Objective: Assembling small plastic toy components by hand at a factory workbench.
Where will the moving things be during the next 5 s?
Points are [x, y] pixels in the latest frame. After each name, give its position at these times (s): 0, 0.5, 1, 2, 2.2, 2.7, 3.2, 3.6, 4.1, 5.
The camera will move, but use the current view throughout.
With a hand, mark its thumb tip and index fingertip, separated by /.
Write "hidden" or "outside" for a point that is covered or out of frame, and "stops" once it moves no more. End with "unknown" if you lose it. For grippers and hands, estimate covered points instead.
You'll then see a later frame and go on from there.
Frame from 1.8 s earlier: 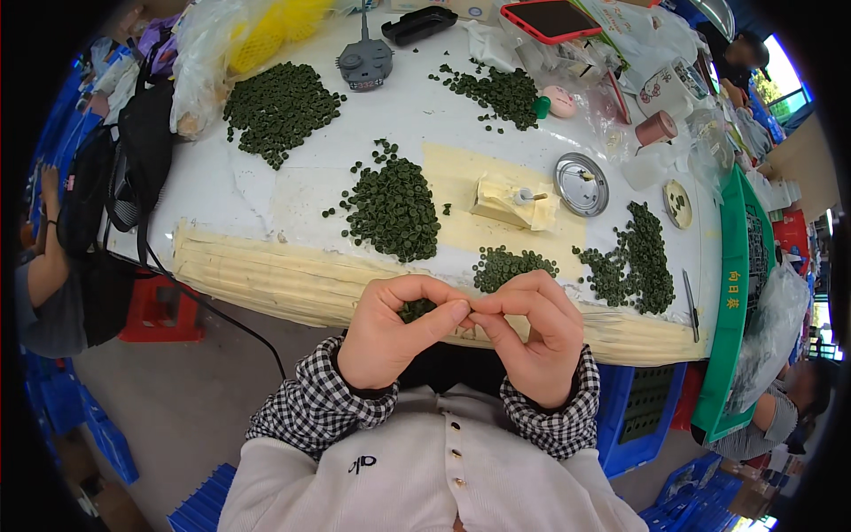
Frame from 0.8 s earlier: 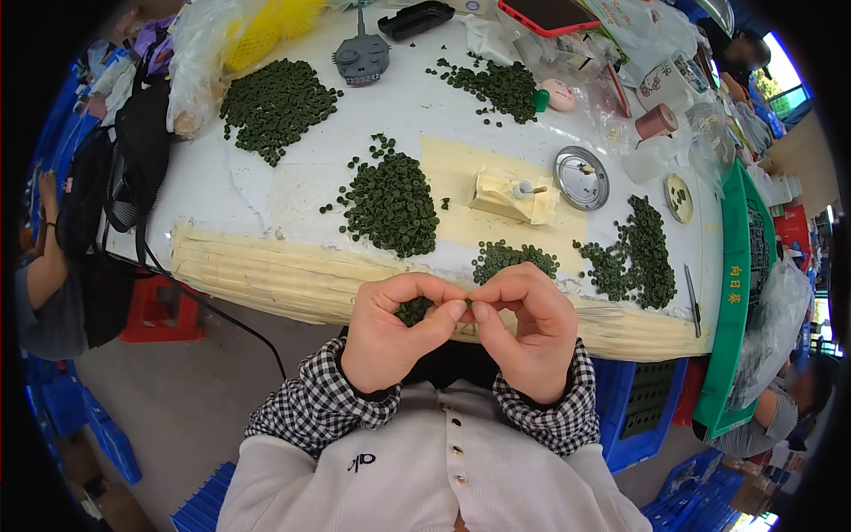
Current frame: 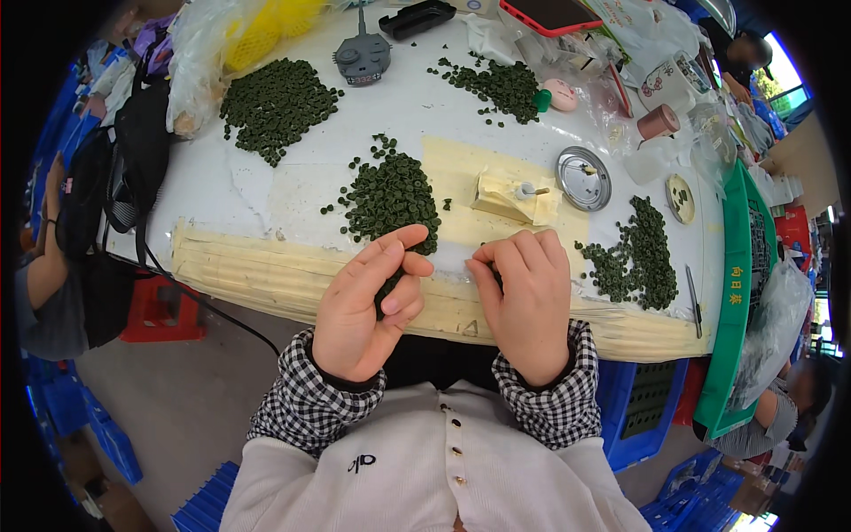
handful of small dark green plastic wheels: [387, 291] [394, 304] [417, 317] [414, 291] [416, 289] [417, 294] [419, 299] [419, 304] [412, 300] [412, 301]
left hand: [388, 243]/[418, 233] [404, 253]/[440, 245] [436, 274]/[468, 261] [445, 282]/[465, 262] [447, 281]/[467, 261] [450, 289]/[467, 271] [459, 301]/[468, 281] [460, 302]/[470, 288] [452, 295]/[463, 278] [455, 297]/[464, 280]
right hand: [480, 267]/[491, 261] [482, 260]/[496, 255] [498, 278]/[505, 278] unknown

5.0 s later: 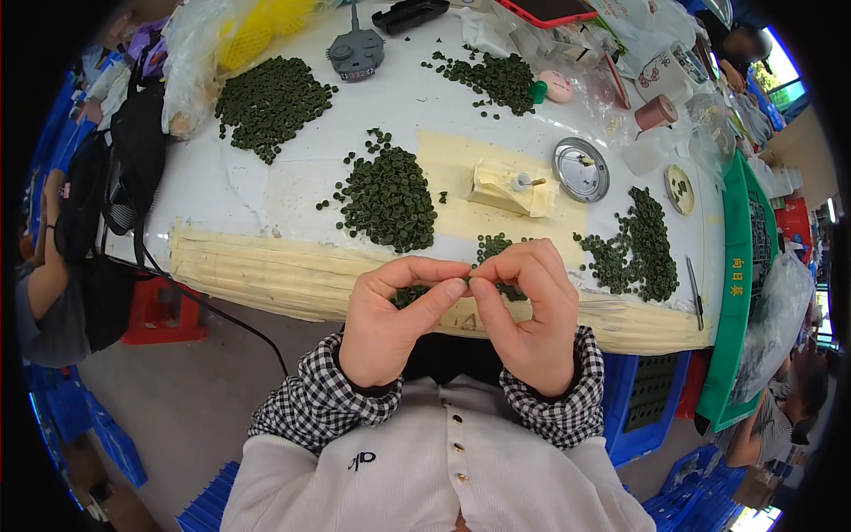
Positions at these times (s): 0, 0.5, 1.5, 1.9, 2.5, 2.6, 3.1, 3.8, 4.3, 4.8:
handful of small dark green plastic wheels: [408, 295] [408, 299] [396, 286] [373, 283] [392, 300] [396, 307] [401, 321] [411, 291] [417, 295] [417, 295]
small dark green plastic wheel: [467, 281] [467, 283] [452, 265] hidden hidden hidden hidden hidden hidden hidden
left hand: [452, 290]/[461, 274] [453, 292]/[461, 287] [434, 270]/[444, 267] [377, 234]/[401, 221] [398, 247]/[438, 234] [409, 252]/[441, 236] [432, 273]/[457, 257] [436, 281]/[453, 276] [446, 301]/[454, 283] [453, 297]/[459, 282]
right hand: [479, 285]/[488, 278] [477, 288]/[482, 279] [499, 274]/[503, 262] [500, 279]/[508, 271] [488, 263]/[500, 259] [491, 270]/[502, 266] [494, 278]/[500, 276] [480, 287]/[481, 288] [479, 291]/[480, 291] unknown

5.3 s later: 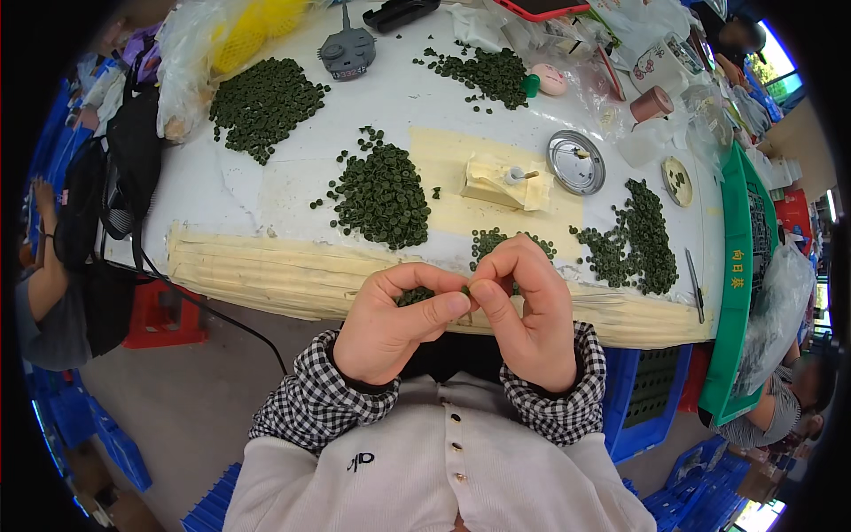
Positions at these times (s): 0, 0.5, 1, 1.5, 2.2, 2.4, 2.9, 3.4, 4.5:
handful of small dark green plastic wheels: [415, 297] [411, 297] [411, 297] [409, 293] [420, 309] [419, 313] [420, 313] [412, 315] [364, 273]
small dark green plastic wheel: [467, 291] [467, 289] [468, 287] [463, 280] [476, 322] [476, 318] [475, 313] [469, 304] hidden
left hand: [453, 299]/[460, 286] [450, 296]/[464, 289] [450, 292]/[466, 283] [447, 282]/[460, 273] [461, 320]/[466, 314] [461, 319]/[467, 321] [463, 315]/[472, 315] [456, 311]/[463, 304] [365, 233]/[397, 218]
right hand: [476, 286]/[483, 283] [470, 291]/[487, 285] [472, 286]/[480, 269] [474, 289]/[481, 277] [479, 330]/[494, 312] [479, 328]/[495, 311] [485, 317]/[492, 306] [480, 310]/[481, 301] [477, 260]/[487, 249]

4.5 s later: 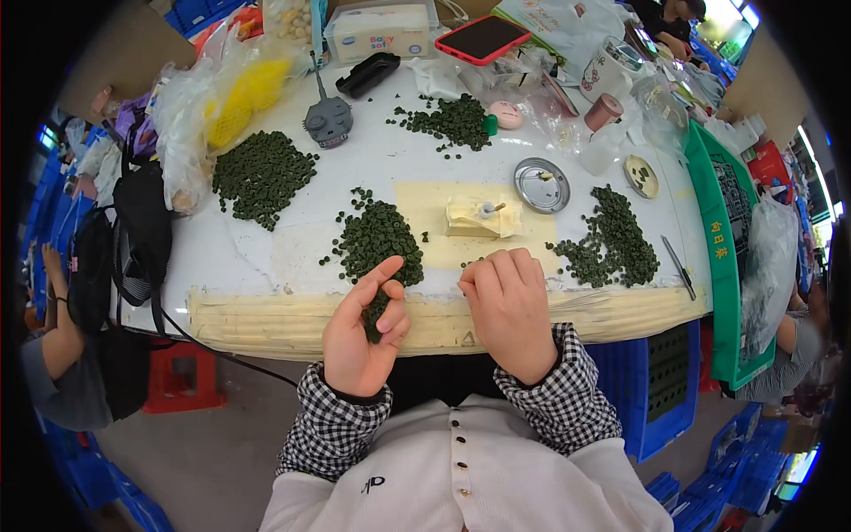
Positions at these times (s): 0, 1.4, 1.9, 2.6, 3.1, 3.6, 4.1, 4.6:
handful of small dark green plastic wheels: [374, 314] [402, 337] [409, 338] [415, 341] [408, 322] [406, 319] stops
left hand: [370, 279]/[395, 263] [411, 300]/[433, 295] [412, 303]/[438, 299] [424, 303]/[446, 297] [429, 318]/[436, 315] [427, 313]/[434, 310] [418, 302]/[435, 286] [424, 306]/[439, 296]
right hand: [470, 288]/[476, 277] [471, 316]/[457, 295] [473, 315]/[461, 293] [470, 309]/[464, 293] [471, 306]/[461, 296] [475, 303]/[467, 290] [468, 306]/[467, 289] [464, 307]/[460, 294]

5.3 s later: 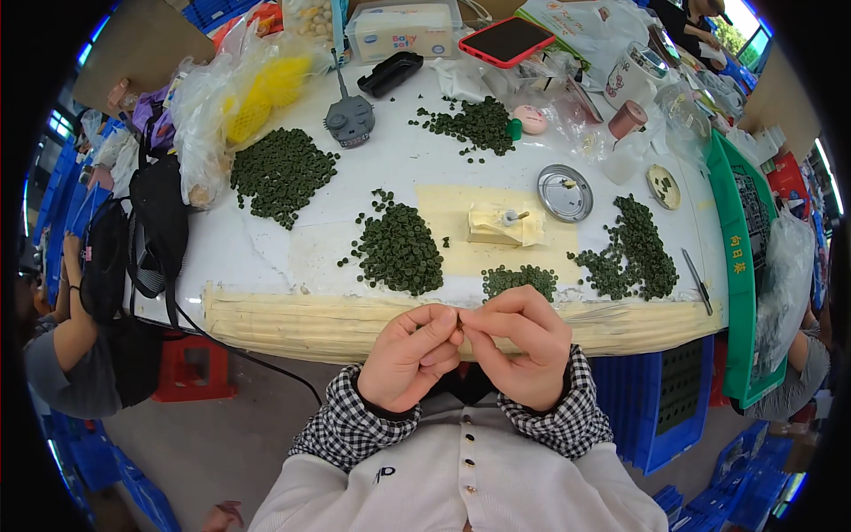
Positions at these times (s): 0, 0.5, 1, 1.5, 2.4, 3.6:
handful of small dark green plastic wheels: [418, 329] [418, 331] [420, 334] [408, 322] [403, 334] [402, 355]
left hand: [443, 314]/[457, 324] [449, 320]/[460, 322] [456, 331]/[462, 325] [433, 311]/[444, 310] [398, 296]/[429, 287] [412, 306]/[436, 295]
right hand: [473, 328]/[472, 311] [479, 327]/[482, 314] [482, 328]/[478, 317] [489, 308]/[489, 296] [474, 300]/[483, 295] [482, 298]/[495, 291]

